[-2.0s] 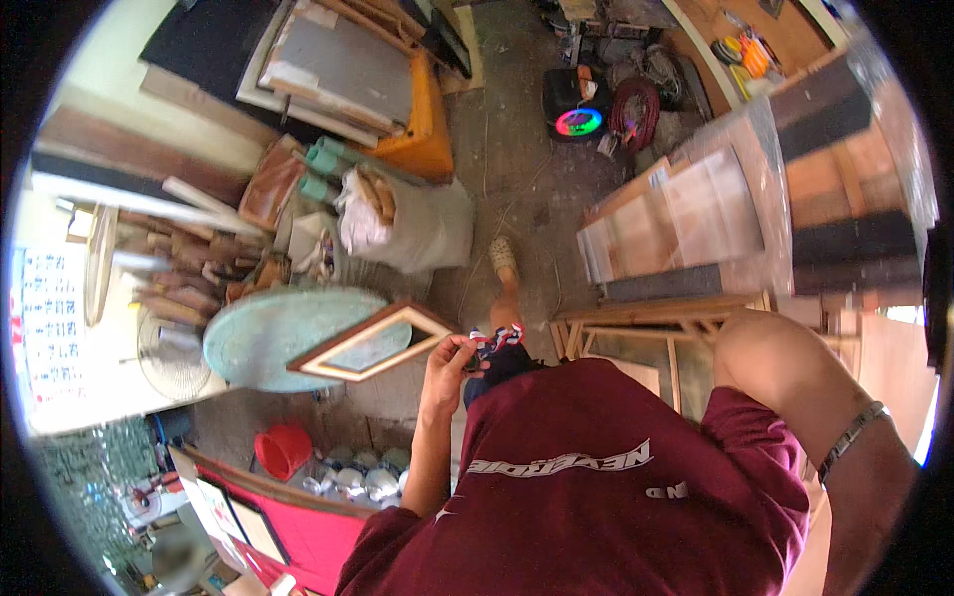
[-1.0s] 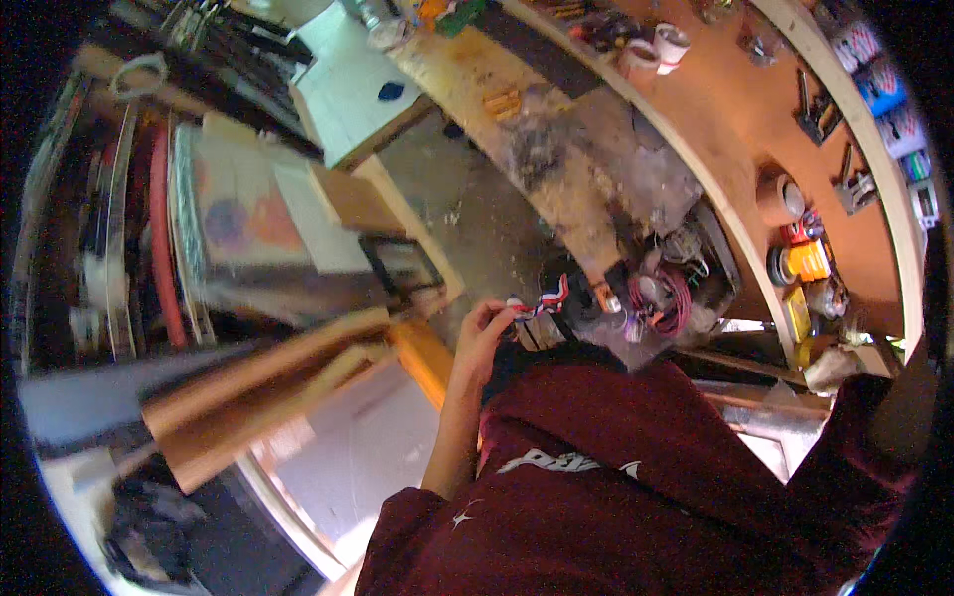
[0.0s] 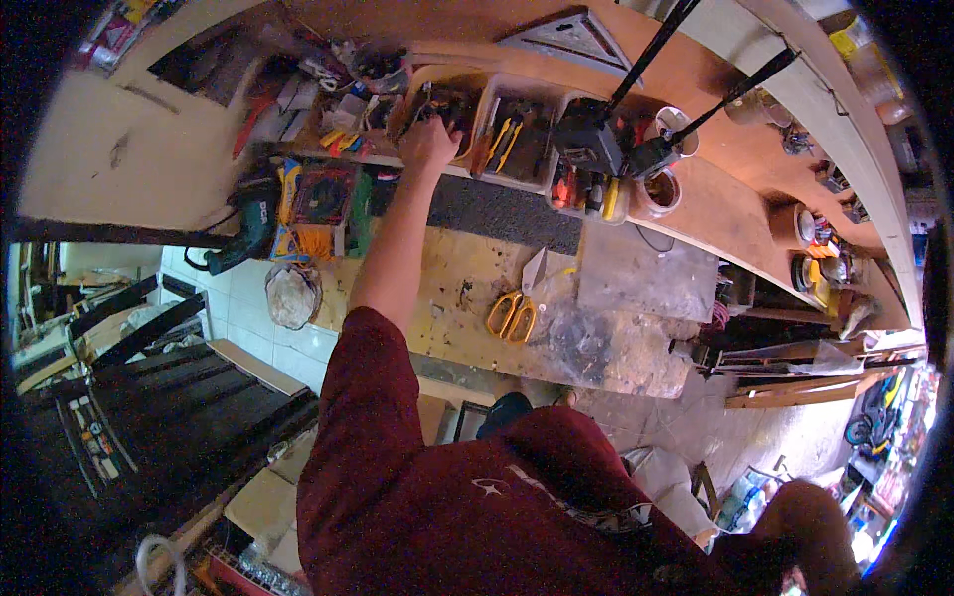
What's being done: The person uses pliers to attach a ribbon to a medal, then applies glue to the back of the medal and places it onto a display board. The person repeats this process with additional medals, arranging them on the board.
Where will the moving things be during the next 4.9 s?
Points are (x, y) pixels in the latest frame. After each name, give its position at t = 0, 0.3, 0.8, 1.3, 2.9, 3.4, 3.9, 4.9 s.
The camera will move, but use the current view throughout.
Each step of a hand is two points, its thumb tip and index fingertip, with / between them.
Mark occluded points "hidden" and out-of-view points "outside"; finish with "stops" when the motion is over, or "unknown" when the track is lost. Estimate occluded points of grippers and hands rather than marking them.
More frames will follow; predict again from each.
red, white and blue striped ribbon: (449, 244) (421, 174) (421, 176) (433, 189) (433, 172) (430, 167) (437, 181) (433, 184)
left hand: (455, 131)/(439, 130) (426, 109)/(410, 112) (445, 112)/(431, 122) (452, 138)/(428, 130) (435, 108)/(423, 112) (436, 91)/(430, 100) (440, 131)/(430, 127) (434, 130)/(424, 130)
right hand: (868, 505)/(875, 494) (858, 515)/(866, 499) (817, 448)/(823, 428) (775, 416)/(769, 414) (736, 410)/(733, 400) (726, 404)/(723, 393) (707, 395)/(708, 383) (526, 207)/(534, 200)

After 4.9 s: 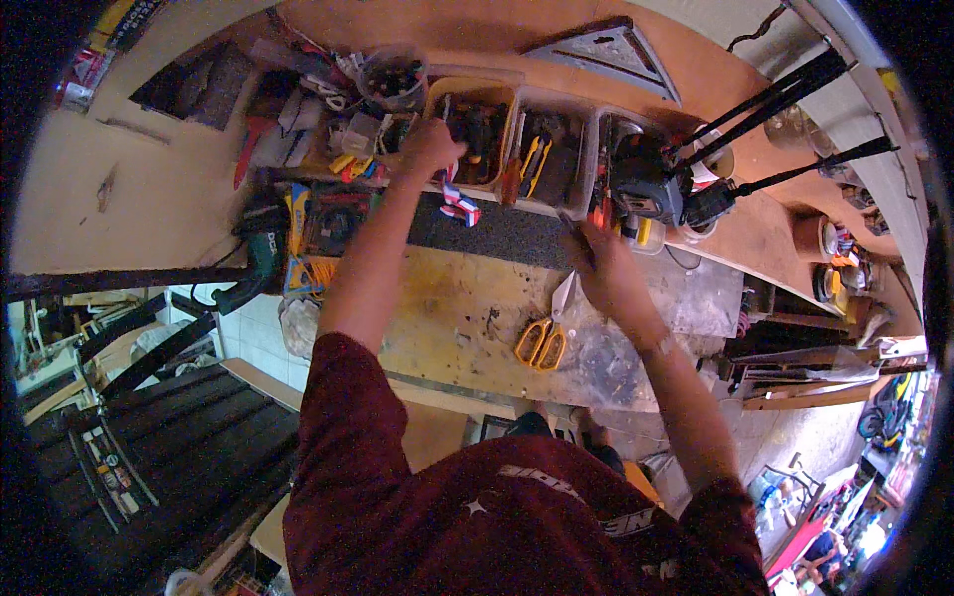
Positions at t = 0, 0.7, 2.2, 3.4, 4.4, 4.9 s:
red, white and blue striped ribbon: (459, 204) (417, 358) (752, 523) (850, 473) (884, 445) (873, 467)
yellow-handled long-nose pliers: (443, 116) (371, 312) (761, 522) (850, 475) (882, 451) (869, 474)
dark-handled pliers: hidden hidden (757, 526) (837, 508) (867, 470) (859, 492)
left hand: (458, 146)/(447, 146) (378, 344)/(364, 315) (755, 526)/(756, 522) (852, 472)/(851, 471) (884, 449)/(883, 448) (871, 472)/(869, 473)
right hand: (568, 243)/(575, 232) (488, 154)/(495, 145) (761, 523)/(761, 519) (834, 513)/(836, 509) (866, 471)/(866, 470) (859, 493)/(859, 491)

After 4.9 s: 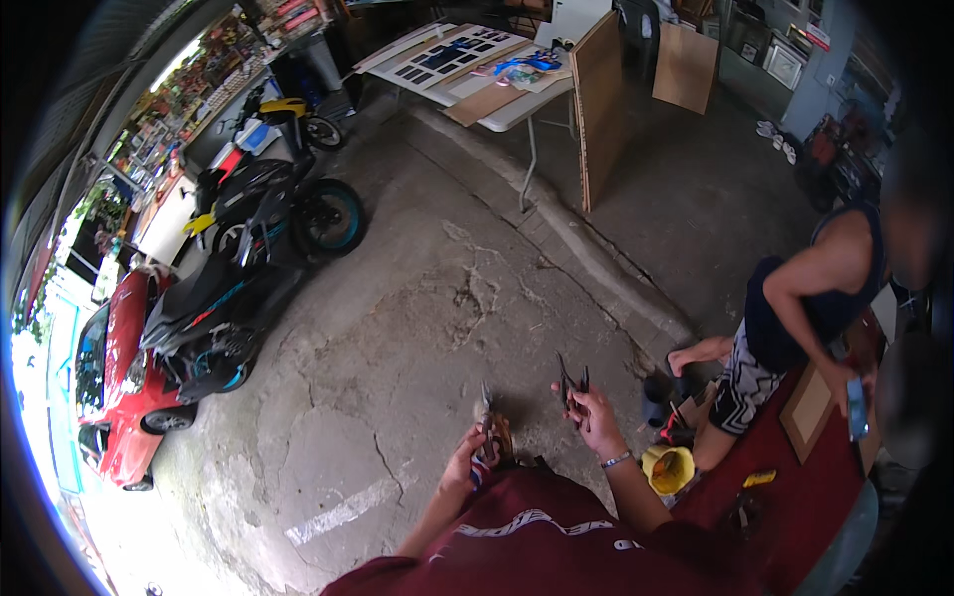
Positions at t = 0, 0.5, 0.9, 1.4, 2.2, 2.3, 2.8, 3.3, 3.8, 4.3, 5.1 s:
red, white and blue striped ribbon: (479, 469) (534, 190) (626, 123) (685, 83) (629, 22) (618, 19) (551, 9) hidden hidden hidden (455, 25)
yellow-handled long-nose pliers: (490, 425) (608, 177) (676, 138) (692, 74) (615, 14) (602, 12) (533, 5) (467, 24) (438, 36) (433, 39) (438, 28)
dark-handled pliers: (574, 390) (680, 212) (724, 143) (714, 58) outside outside outside (466, 1) (430, 19) (430, 22) (450, 3)
left hand: (484, 435)/(490, 430) (601, 178)/(605, 184) (677, 133)/(676, 136) (691, 73)/(691, 76) (621, 14)/(621, 16) (609, 12)/(608, 13) (539, 3)/(539, 5) (473, 19)/(475, 23) (443, 31)/(444, 33) (431, 32)/(430, 33) (524, 33)/(524, 34)
right hand: (581, 396)/(575, 396) (683, 263)/(678, 259) (731, 185)/(728, 186) (729, 82)/(725, 83) (631, 9)/(630, 11) (613, 2)/(611, 4) outside (471, 15)/(470, 17) (441, 31)/(438, 33) (434, 32)/(431, 34) (474, 25)/(475, 26)

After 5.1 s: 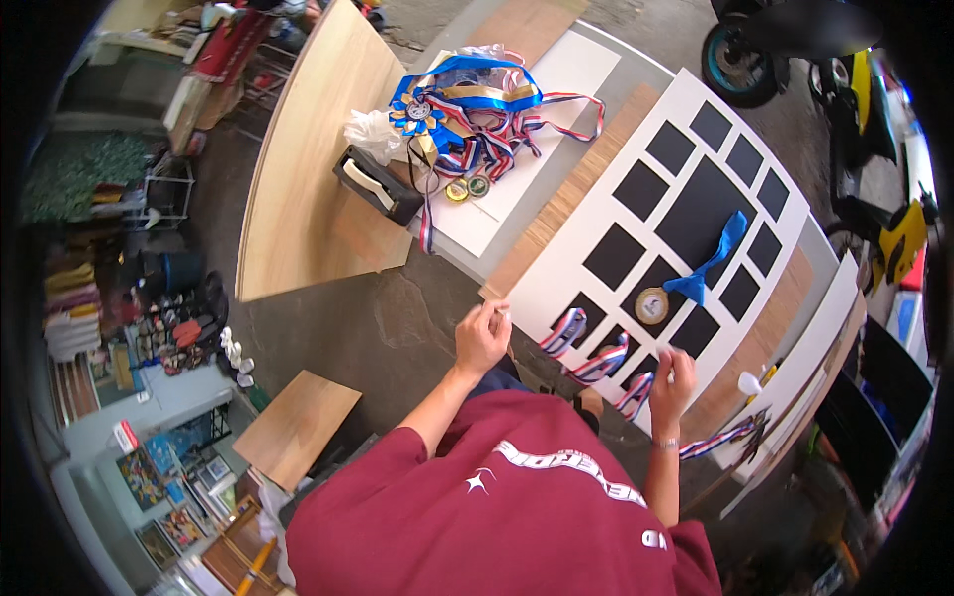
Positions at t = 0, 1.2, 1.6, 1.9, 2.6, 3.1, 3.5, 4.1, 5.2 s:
shiny round gold medal with pale striped ribbon: (456, 191) (465, 190) (475, 229) (465, 242) (496, 253) (546, 151) (540, 182) stops
small round gold medal with striped ribbon: hidden hidden (462, 181) (471, 189) (477, 198) (457, 228) stops
rectangular gold medal with striped ribbon: hidden hidden hidden hidden hidden hidden hidden (496, 166) (582, 254)
left hand: (505, 309)/(504, 303) (454, 204)/(455, 203) (467, 203)/(489, 212) (479, 199)/(457, 190) (480, 194)/(466, 189) (457, 226)/(454, 214) (494, 184)/(497, 172) (490, 190)/(488, 170) (555, 240)/(567, 258)
right hand: (666, 352)/(662, 354) (469, 202)/(483, 199) (493, 228)/(496, 224) (502, 252)/(507, 236) (563, 284)/(575, 268) (558, 148)/(565, 143) (548, 189)/(557, 181) (596, 374)/(596, 372) (669, 311)/(665, 306)

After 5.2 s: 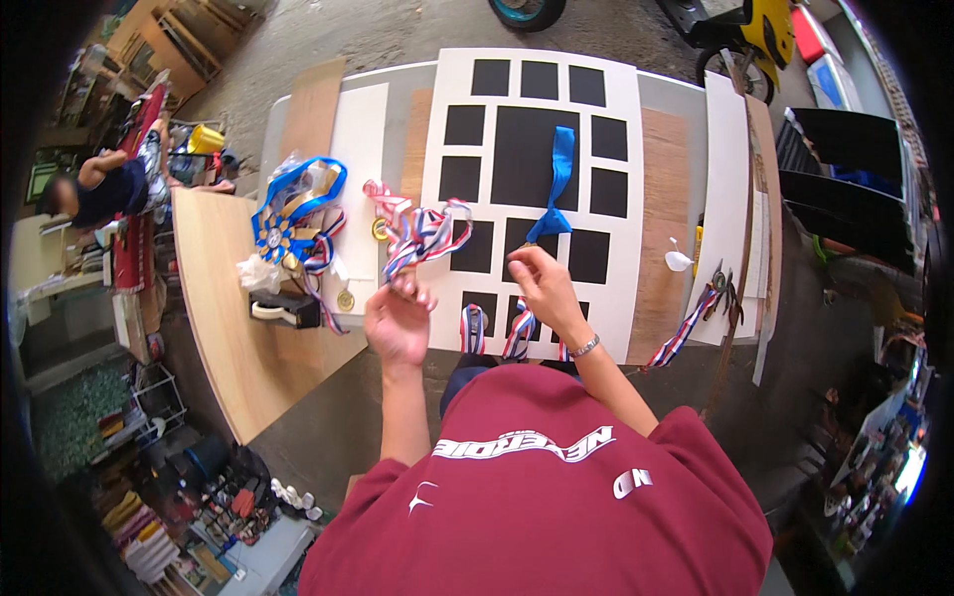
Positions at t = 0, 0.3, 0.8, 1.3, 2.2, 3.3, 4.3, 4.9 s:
rectangular gold medal with striped ribbon: (404, 280) (381, 312) (414, 327) (411, 318) (412, 309) (406, 353) (395, 352) (447, 297)
white display board with black windows: (534, 194) (534, 194) (536, 198) (535, 201) (535, 196) (529, 236) stops
left hand: (377, 286)/(394, 290) (373, 307)/(378, 317) (414, 331)/(406, 325) (415, 322)/(410, 320) (422, 313)/(425, 302) (408, 349)/(409, 351) (372, 328)/(398, 325) (283, 244)/(280, 235)
right hand: (523, 263)/(523, 260) (612, 323)/(636, 318) (638, 311)/(643, 317) (633, 321)/(637, 324) (625, 296)/(628, 286) (626, 321)/(636, 307) (403, 365)/(402, 358) (442, 300)/(446, 291)

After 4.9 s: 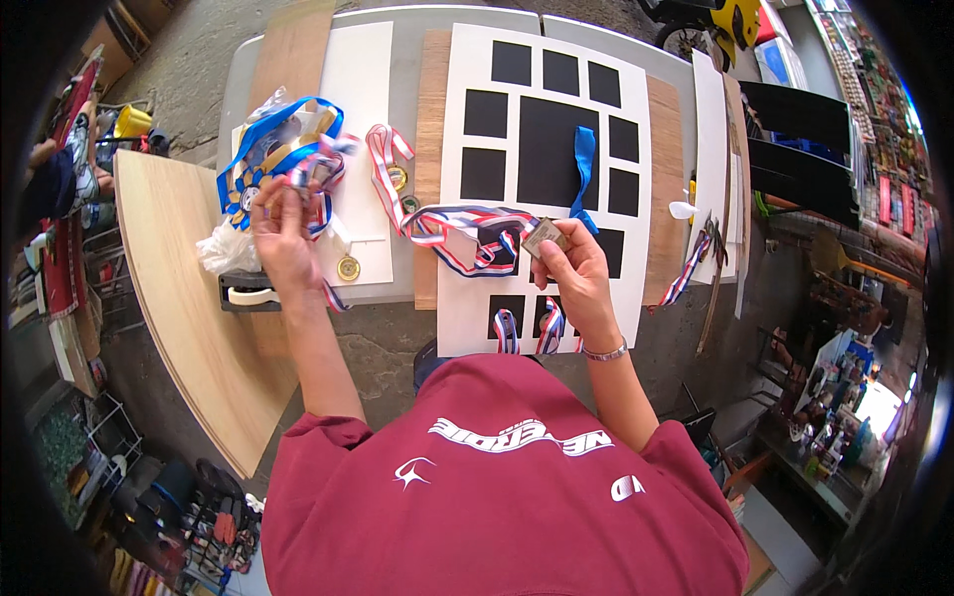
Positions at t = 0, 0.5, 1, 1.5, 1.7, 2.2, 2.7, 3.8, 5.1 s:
rectangular gold medal with striped ribbon: (546, 240) (536, 280) (547, 267) (561, 284) (573, 286) (623, 316) (663, 374) (574, 470) (617, 453)
left hand: (294, 191)/(289, 179) (483, 230)/(525, 231) (477, 164)/(483, 161) (560, 282)/(566, 246) (563, 285)/(566, 249) (613, 322)/(612, 305) (668, 369)/(671, 349) (579, 467)/(584, 440) (616, 450)/(623, 422)
right hand: (545, 243)/(540, 234) (560, 294)/(543, 270) (554, 281)/(563, 259) (573, 287)/(574, 281) (581, 289)/(587, 294) (645, 305)/(655, 305) (693, 314)/(699, 316) (595, 461)/(597, 461) (671, 409)/(671, 396)

